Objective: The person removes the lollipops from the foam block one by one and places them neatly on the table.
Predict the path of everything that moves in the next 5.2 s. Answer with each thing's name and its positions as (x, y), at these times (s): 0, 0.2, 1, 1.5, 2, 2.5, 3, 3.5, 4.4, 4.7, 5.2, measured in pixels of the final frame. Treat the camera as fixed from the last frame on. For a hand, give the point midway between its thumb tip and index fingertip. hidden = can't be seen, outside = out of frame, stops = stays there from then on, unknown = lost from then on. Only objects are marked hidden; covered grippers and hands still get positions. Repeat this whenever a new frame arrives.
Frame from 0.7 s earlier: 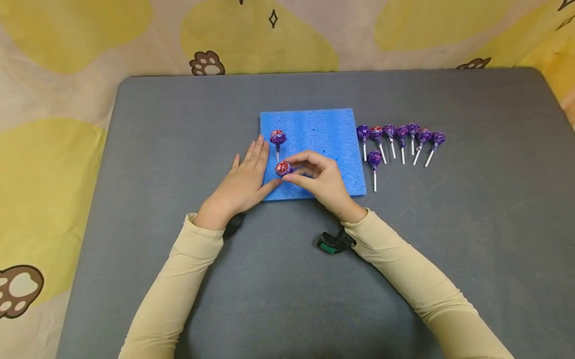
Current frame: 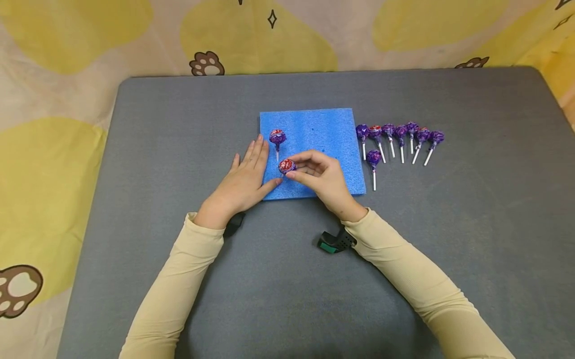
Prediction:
purple wrapped lollipop: (287, 168) (288, 166) (326, 159) (367, 155) (394, 151) (394, 156) (386, 155) stops
right hand: (285, 167) (287, 166) (330, 156) (372, 149) (399, 144) (399, 147) (391, 153) (391, 154) (388, 146) (357, 141) (311, 135)

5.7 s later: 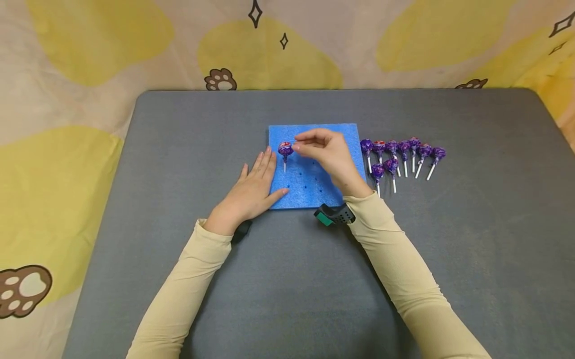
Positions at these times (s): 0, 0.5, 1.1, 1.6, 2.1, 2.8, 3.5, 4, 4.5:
purple wrapped lollipop: (286, 152) (285, 151) (287, 151) (290, 148) (301, 144) (345, 147) (385, 145) (404, 155) (410, 168)
right hand: (292, 142) (283, 146) (282, 147) (287, 143) (299, 139) (344, 143) (385, 141) (405, 150) (412, 159)

